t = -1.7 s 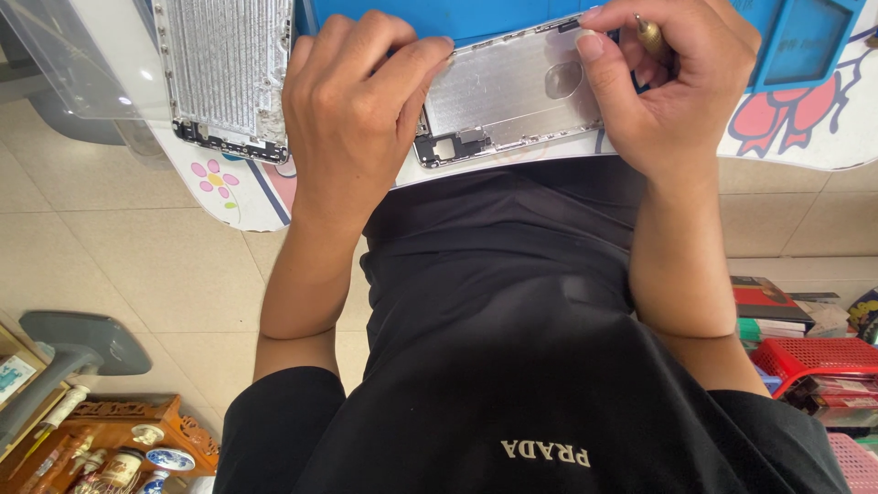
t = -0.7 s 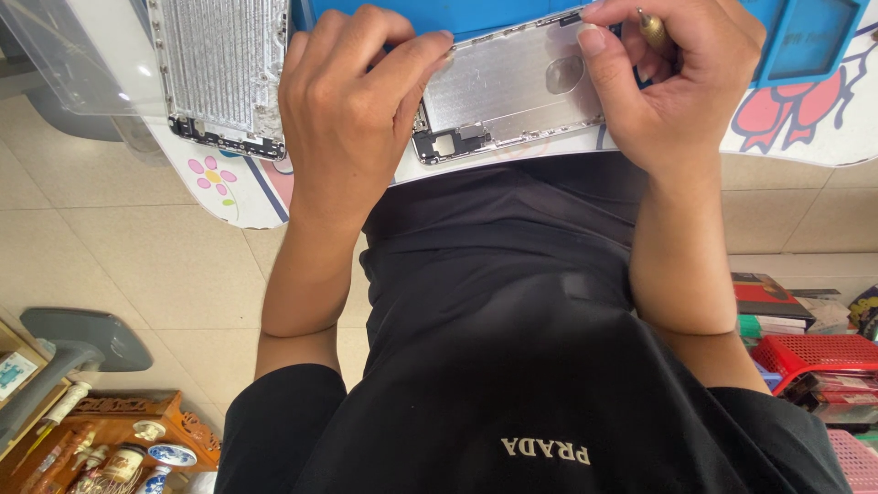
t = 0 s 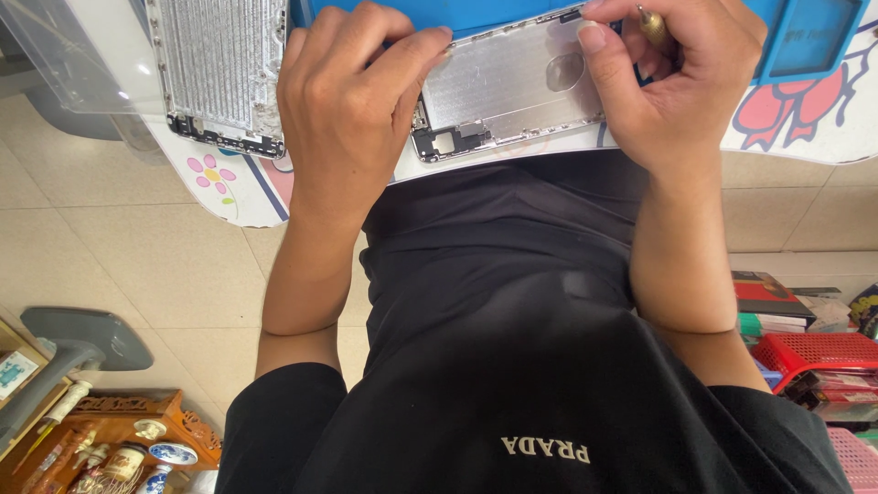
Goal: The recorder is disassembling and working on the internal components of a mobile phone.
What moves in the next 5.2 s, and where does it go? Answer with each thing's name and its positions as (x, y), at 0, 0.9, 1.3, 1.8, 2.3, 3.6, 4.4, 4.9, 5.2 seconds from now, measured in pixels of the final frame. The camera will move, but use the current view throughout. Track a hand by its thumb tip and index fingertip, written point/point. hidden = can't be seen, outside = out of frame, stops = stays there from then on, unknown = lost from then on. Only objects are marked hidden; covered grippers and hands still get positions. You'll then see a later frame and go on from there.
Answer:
gold precision screwdriver: (653, 27) (657, 27) (664, 27) (756, 10) (511, 29) outside (606, 62) (643, 96) (594, 113)
left hand: (440, 57)/(439, 42) (442, 57)/(439, 36) (439, 59)/(441, 36) (409, 101)/(404, 85) (409, 139)/(421, 121) (421, 112)/(426, 102) (466, 128)/(437, 85) (525, 115)/(507, 54) (532, 126)/(526, 74)
right hand: (591, 28)/(603, 14) (592, 23)/(605, 21) (596, 25)/(618, 19) (738, 5)/outside (493, 25)/(505, 21) outside (566, 52)/(582, 25) (603, 93)/(634, 60) (588, 114)/(611, 89)

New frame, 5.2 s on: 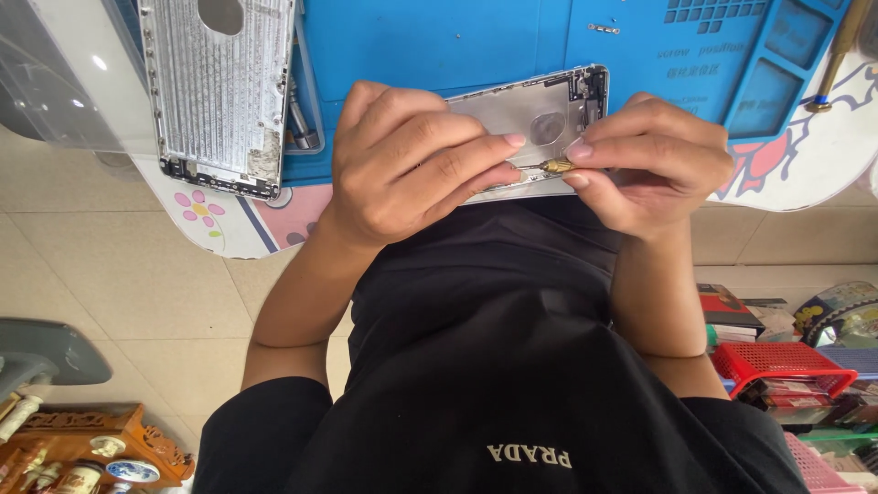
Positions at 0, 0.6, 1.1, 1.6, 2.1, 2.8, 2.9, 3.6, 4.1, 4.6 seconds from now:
gold precision screwdriver: (571, 166) (624, 153) (663, 97) (634, 180) (621, 178) (620, 170) (621, 170) (580, 183) (580, 193) (563, 197)
left hand: (518, 179)/(514, 137) (521, 169)/(507, 151) (515, 161)/(499, 145) (515, 157)/(498, 145) (514, 164)/(499, 148) (516, 165)/(500, 145) (523, 182)/(503, 141) (439, 127)/(428, 85) (479, 232)/(433, 76) (460, 200)/(413, 86)
right hand: (565, 166)/(586, 147) (594, 168)/(614, 132) (655, 133)/(665, 109) (636, 189)/(608, 159) (613, 184)/(583, 158) (615, 172)/(585, 152) (619, 174)/(585, 155) (581, 191)/(586, 147) (557, 184)/(561, 173) (533, 181)/(549, 176)

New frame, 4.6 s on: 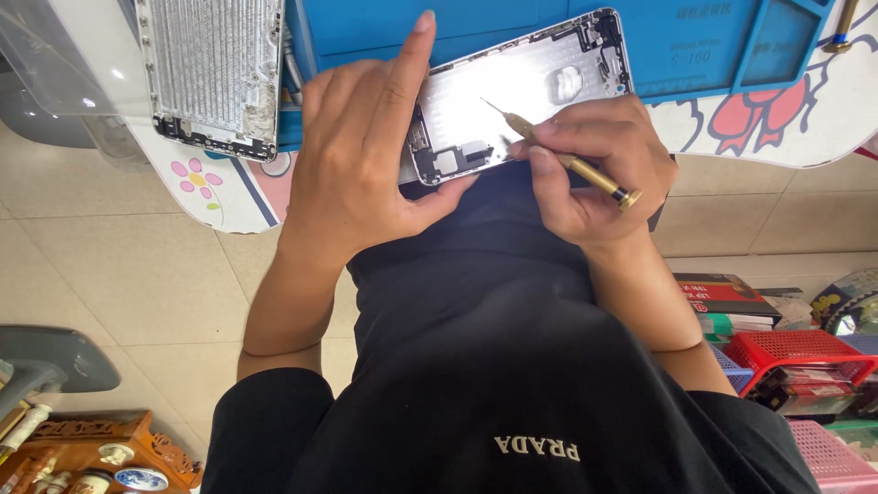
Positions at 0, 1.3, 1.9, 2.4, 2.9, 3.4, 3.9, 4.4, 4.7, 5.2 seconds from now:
silver phone housing with black components: (519, 96) (498, 98) (498, 98) (507, 101) stops
gold precision screwdriver: (568, 156) (507, 131) (493, 125) (493, 125) (494, 124) (479, 127) (429, 110) (420, 101) (413, 99) (424, 105)
left hand: (462, 169)/(409, 36) (435, 125)/(406, 65) (445, 129)/(408, 65) (439, 127)/(415, 84) (440, 130)/(417, 83) (437, 130)/(419, 84) (419, 130)/(417, 88) (420, 135)/(419, 92) stops
right hand: (537, 142)/(553, 134) (500, 124)/(500, 109) (495, 120)/(486, 106) (496, 121)/(483, 109) (496, 121)/(487, 115) (487, 131)/(477, 121) (447, 136)/(426, 120) (461, 143)/(434, 115) (449, 146)/(415, 109) (443, 144)/(432, 114)

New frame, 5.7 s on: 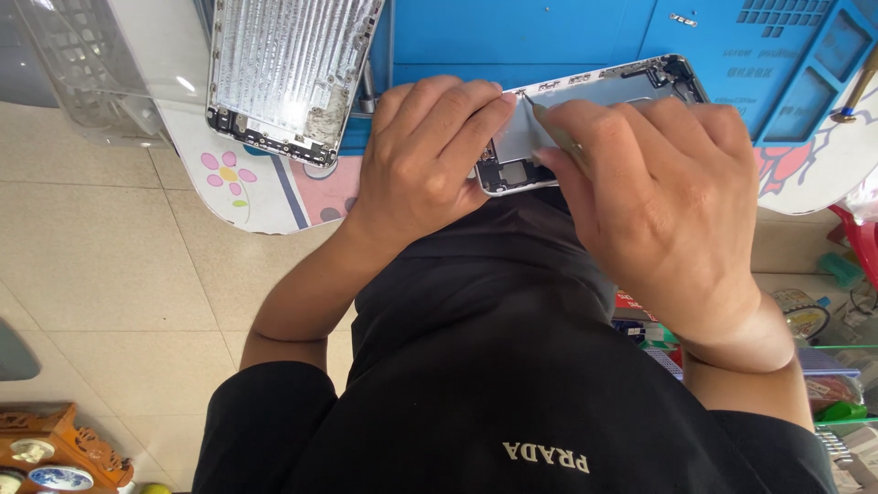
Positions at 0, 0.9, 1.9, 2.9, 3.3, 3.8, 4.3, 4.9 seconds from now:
silver phone housing with black components: (590, 113) (588, 112) (582, 117) (566, 126) (561, 120) (559, 123) (571, 119) (568, 115)
gold precision screwdriver: (560, 133) (564, 152) (573, 146) (608, 87) (613, 101) (621, 84) (714, 118) (710, 151)
left hand: (492, 137)/(507, 97) (488, 135)/(504, 97) (487, 143)/(505, 100) (515, 141)/(521, 100) (495, 154)/(533, 119) (518, 181)/(532, 124) (509, 173)/(536, 113) (565, 159)/(567, 114)
right hand: (551, 153)/(556, 124) (540, 151)/(549, 140) (549, 159)/(581, 148) (607, 119)/(616, 82) (599, 118)/(615, 86) (619, 94)/(627, 68) (696, 125)/(721, 101) (716, 170)/(710, 137)

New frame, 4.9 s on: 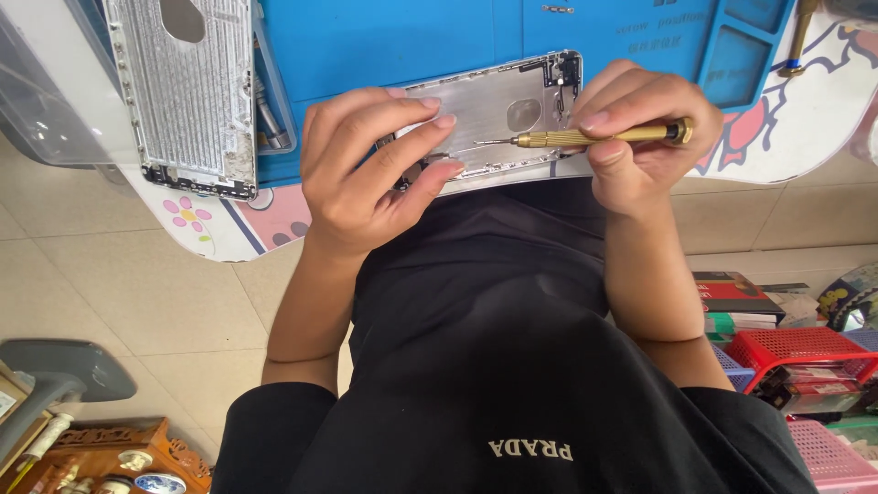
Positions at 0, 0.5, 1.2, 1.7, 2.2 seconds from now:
gold precision screwdriver: (595, 136) (574, 150) (587, 147) (583, 148) (580, 149)
left hand: (468, 163)/(447, 122) (480, 166)/(463, 147) stops
right hand: (596, 155)/(602, 120) (560, 162)/(573, 134) (585, 164)/(586, 134) (575, 164)/(580, 137) (571, 164)/(577, 137)

